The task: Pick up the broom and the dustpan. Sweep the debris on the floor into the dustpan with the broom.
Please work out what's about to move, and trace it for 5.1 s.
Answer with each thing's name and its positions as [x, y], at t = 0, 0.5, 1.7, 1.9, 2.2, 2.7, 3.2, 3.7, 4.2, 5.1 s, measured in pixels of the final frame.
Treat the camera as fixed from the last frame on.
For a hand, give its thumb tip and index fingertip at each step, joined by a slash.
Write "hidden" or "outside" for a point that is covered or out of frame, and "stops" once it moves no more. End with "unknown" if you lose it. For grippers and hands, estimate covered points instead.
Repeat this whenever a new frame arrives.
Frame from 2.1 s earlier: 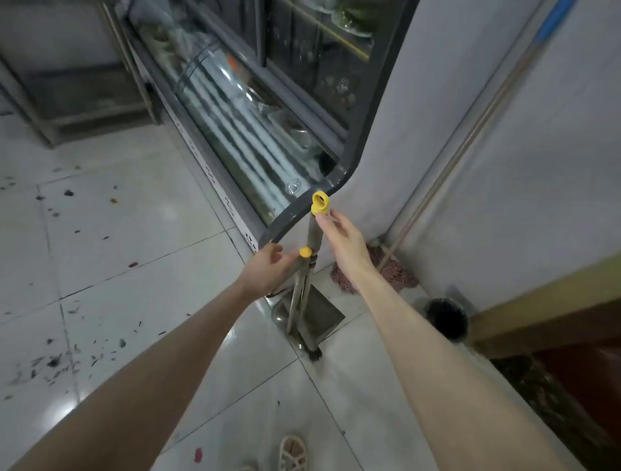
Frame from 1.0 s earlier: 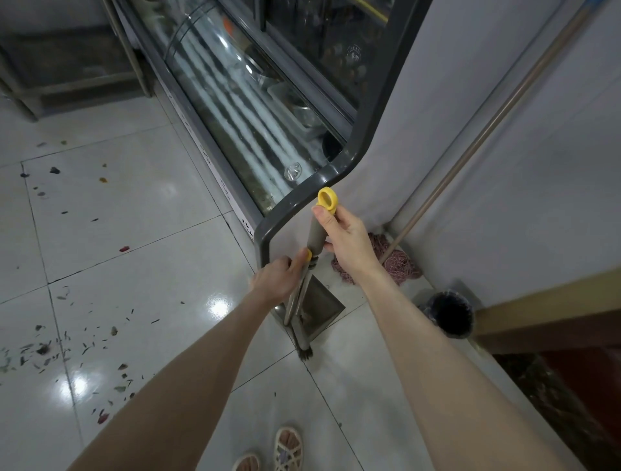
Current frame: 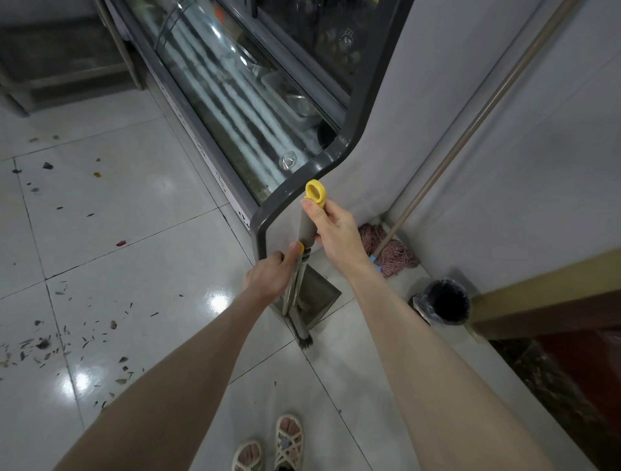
grey broom with yellow-tipped handle: [303, 269] [302, 277] [292, 403] [287, 454] outside outside outside outside outside [305, 375]
grey long-handled dustpan: [310, 296] [305, 307] [275, 416] outside outside outside outside outside outside [163, 442]
left hand: [299, 242]/[290, 269] [295, 257]/[287, 279] [283, 367]/[262, 417] [261, 413]/outside outside outside outside outside outside [128, 379]/[122, 431]
right hand: [299, 197]/[298, 212] [318, 203]/[313, 213] [298, 391]/[309, 402] [299, 452]/[312, 459] outside outside outside outside outside [299, 377]/[306, 380]

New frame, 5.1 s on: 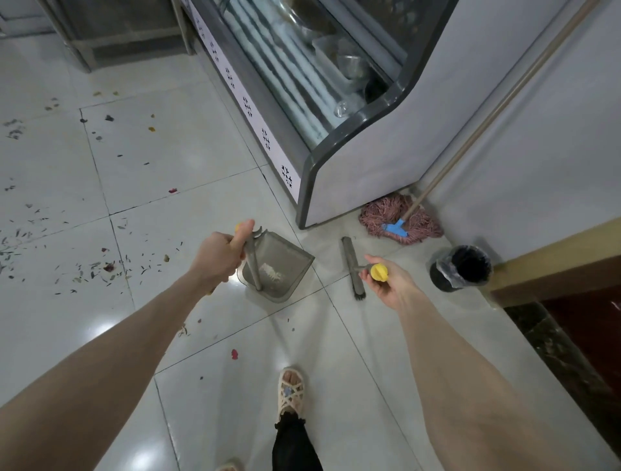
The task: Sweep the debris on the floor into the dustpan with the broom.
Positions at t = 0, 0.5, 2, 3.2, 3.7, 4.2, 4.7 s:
grey broom with yellow-tipped handle: [358, 269] [373, 219] [294, 258] [249, 383] [199, 395] [13, 450] outside
grey long-handled dustpan: [274, 266] [296, 218] [214, 260] [106, 384] [37, 428] outside outside
left hand: [252, 218]/[242, 259] [273, 180]/[264, 219] [183, 218]/[178, 260] [71, 330]/[60, 381] outside outside outside
right hand: [362, 255]/[364, 263] [372, 215]/[376, 219] [290, 273]/[295, 270] [242, 375]/[249, 379] [192, 406]/[195, 409] [13, 457]/[16, 459] outside

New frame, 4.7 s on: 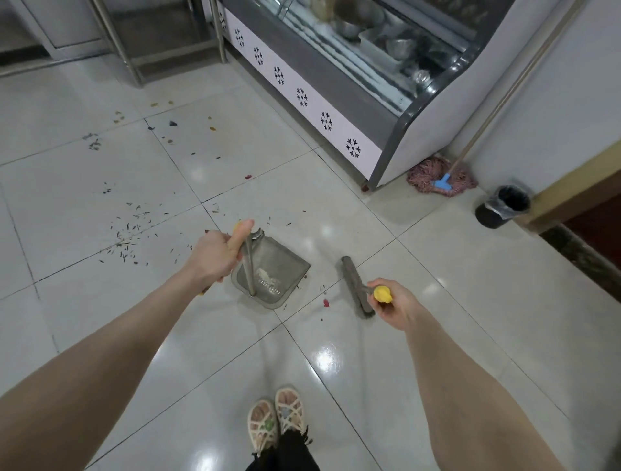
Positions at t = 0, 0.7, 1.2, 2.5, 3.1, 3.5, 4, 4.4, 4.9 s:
grey broom with yellow-tipped handle: [363, 288] [312, 291] [215, 274] [182, 230] [223, 197] [258, 155] [253, 160] [235, 151] [180, 164]
grey long-handled dustpan: [270, 271] [232, 270] [126, 251] [92, 197] [123, 172] [165, 135] [176, 116] [149, 112] [89, 108]
left hand: [252, 217]/[237, 258] [204, 217]/[195, 258] [99, 193]/[88, 233] [70, 154]/[61, 193] [102, 125]/[94, 162] [141, 95]/[135, 128] [153, 81]/[147, 112] [124, 66]/[119, 100] [73, 68]/[65, 102]
right hand: [366, 285]/[372, 286] [307, 287]/[313, 287] [229, 270]/[233, 274] [197, 221]/[199, 222] [229, 191]/[232, 192] [254, 159]/[258, 159] [238, 174]/[245, 175] [243, 150]/[248, 150] [162, 181]/[168, 181]

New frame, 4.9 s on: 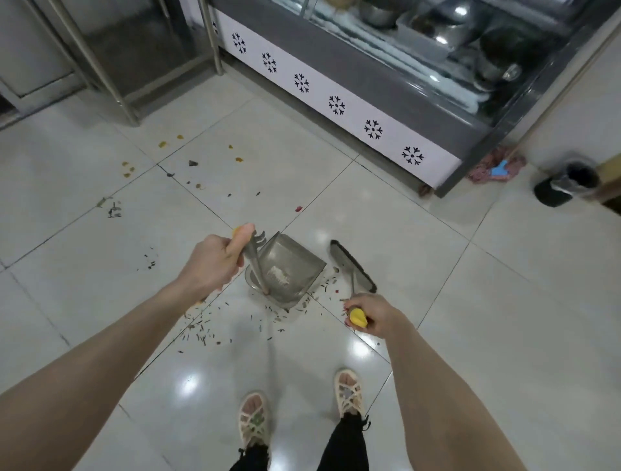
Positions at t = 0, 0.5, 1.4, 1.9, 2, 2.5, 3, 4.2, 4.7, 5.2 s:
grey broom with yellow-tipped handle: [353, 280] [347, 325] [364, 357] [378, 383] [380, 390] [294, 363] [205, 317] [237, 265] [175, 263] [109, 282]
grey long-handled dustpan: [283, 269] [244, 311] [284, 350] [250, 364] [244, 362] [168, 354] [78, 308] [79, 258] [43, 243] outside
left hand: [253, 221]/[242, 265] [230, 250]/[216, 296] [246, 287]/[235, 332] [233, 300]/[214, 345] [223, 296]/[206, 341] [124, 287]/[114, 333] [51, 264]/[35, 306] [36, 210]/[29, 255] outside outside
right hand: [341, 309]/[346, 305] [376, 343]/[379, 345] [342, 379]/[348, 374] [388, 388]/[395, 393] [387, 392]/[394, 397] [282, 367]/[285, 373] [201, 329]/[205, 333] [228, 278]/[239, 275] [149, 290]/[165, 283] [111, 311]/[110, 308]

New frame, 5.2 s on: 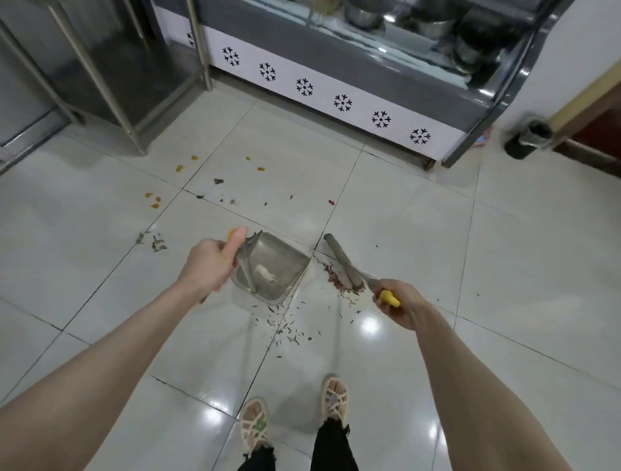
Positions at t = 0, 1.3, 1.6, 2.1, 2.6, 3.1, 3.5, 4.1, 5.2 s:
grey broom with yellow-tipped handle: [356, 271] [317, 280] [316, 285] [296, 309] [220, 372] [151, 445] [155, 427] [208, 370] [76, 319]
grey long-handled dustpan: [269, 267] [236, 278] [225, 297] [219, 379] outside outside outside outside outside
left hand: [244, 222]/[236, 265] [211, 238]/[202, 281] [192, 251]/[187, 299] [146, 349]/[164, 400] outside outside outside outside outside
right hand: [372, 292]/[371, 290] [332, 282]/[335, 279] [333, 276]/[339, 275] [309, 298]/[315, 295] [232, 344]/[238, 336] [168, 396]/[177, 386] [185, 369]/[188, 368] [218, 325]/[224, 320] [130, 326]/[138, 322]

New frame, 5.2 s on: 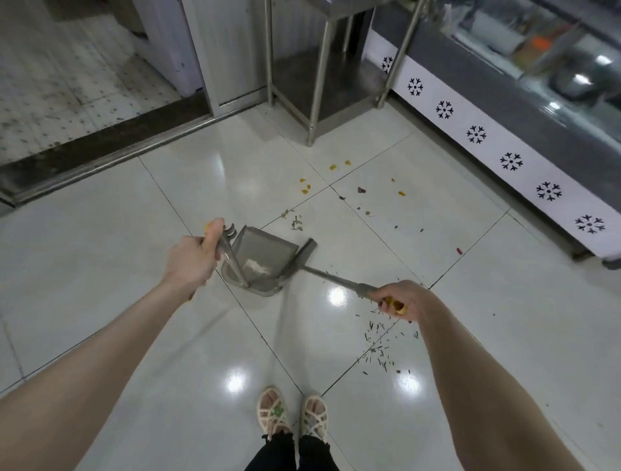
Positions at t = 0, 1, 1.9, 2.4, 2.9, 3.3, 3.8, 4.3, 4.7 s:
grey broom with yellow-tipped handle: [329, 277] [373, 297] [291, 181] [286, 164] [312, 203] [321, 201] [344, 154] [364, 127] [371, 143]
grey long-handled dustpan: [258, 260] [286, 270] [222, 155] [218, 125] [232, 141] [242, 145] [277, 109] [313, 80] [327, 76]
left hand: [221, 217]/[218, 258] [246, 214]/[244, 255] [179, 110]/[184, 150] [180, 86]/[185, 124] [206, 96]/[207, 135] [222, 98]/[220, 137] [255, 68]/[249, 102] [291, 45]/[285, 78] [315, 42]/[303, 77]
right hand: [372, 302]/[372, 301] [416, 311]/[433, 324] [318, 206]/[318, 207] [307, 174]/[319, 178] [344, 219]/[358, 227] [356, 221]/[362, 227] [360, 179]/[358, 183] [375, 144]/[376, 147] [383, 160]/[388, 170]

